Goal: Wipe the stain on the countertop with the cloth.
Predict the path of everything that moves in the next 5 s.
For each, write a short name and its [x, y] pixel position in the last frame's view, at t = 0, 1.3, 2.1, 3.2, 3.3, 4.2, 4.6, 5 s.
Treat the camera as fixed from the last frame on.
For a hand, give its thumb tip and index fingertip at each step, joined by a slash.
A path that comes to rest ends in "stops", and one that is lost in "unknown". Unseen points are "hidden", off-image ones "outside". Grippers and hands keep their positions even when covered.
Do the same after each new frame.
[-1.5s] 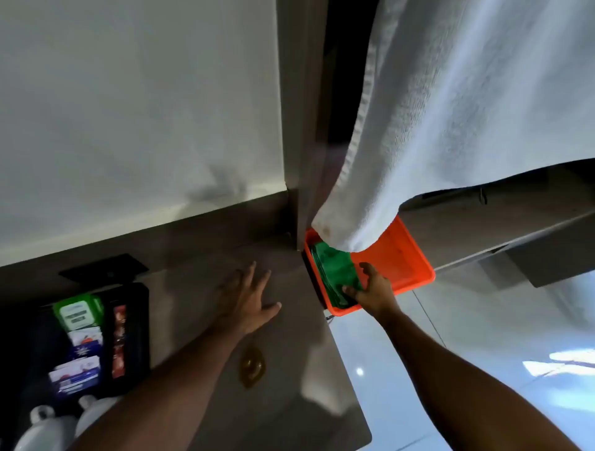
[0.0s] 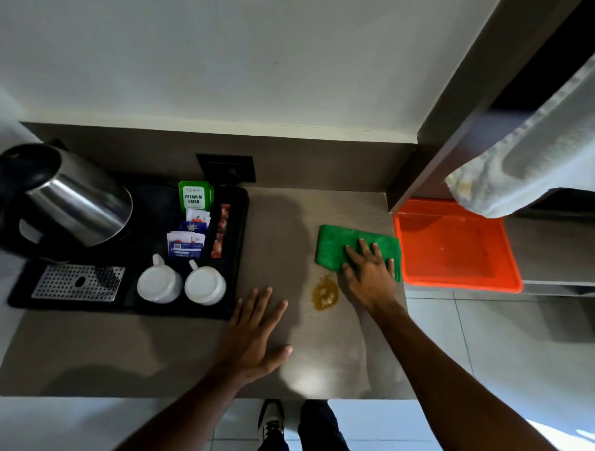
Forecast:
green cloth: [358, 251] [344, 236] [350, 223] [345, 236] [337, 225] [361, 242] [357, 255] [351, 276]
left hand: [289, 350]/[284, 301] [289, 351]/[282, 301] [289, 350]/[281, 299] [289, 350]/[280, 300] [289, 350]/[280, 300] [280, 359]/[269, 311] [279, 359]/[267, 313] [274, 362]/[261, 317]
right hand: [344, 266]/[347, 247] [313, 243]/[323, 222] [321, 225]/[331, 208] [334, 245]/[341, 227] [319, 236]/[325, 218] [340, 247]/[347, 228] [338, 265]/[341, 242] [328, 289]/[333, 265]

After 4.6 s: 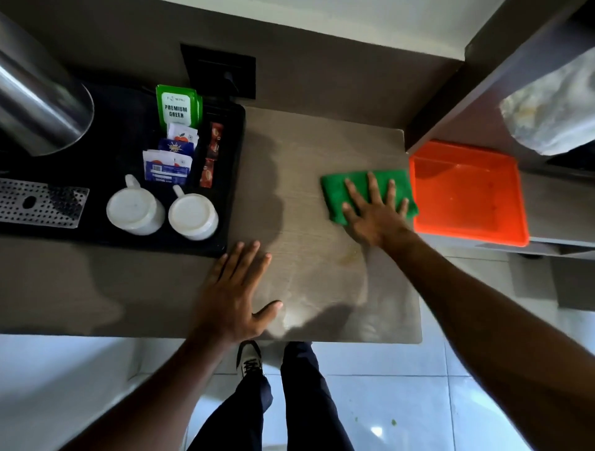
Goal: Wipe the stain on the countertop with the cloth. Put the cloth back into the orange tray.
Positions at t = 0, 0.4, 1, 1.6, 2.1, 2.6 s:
green cloth: [368, 196] [360, 218] [334, 297] [352, 323] [358, 318] [470, 208]
left hand: [277, 302]/[265, 252] [272, 304]/[258, 258] [254, 290]/[250, 259] [256, 293]/[254, 261] [289, 262]/[278, 225] [461, 161]/[446, 117]
right hand: [347, 206]/[350, 181] [334, 231]/[340, 206] [302, 312]/[307, 280] [325, 344]/[333, 310] [356, 368]/[340, 318] [493, 195]/[483, 181]

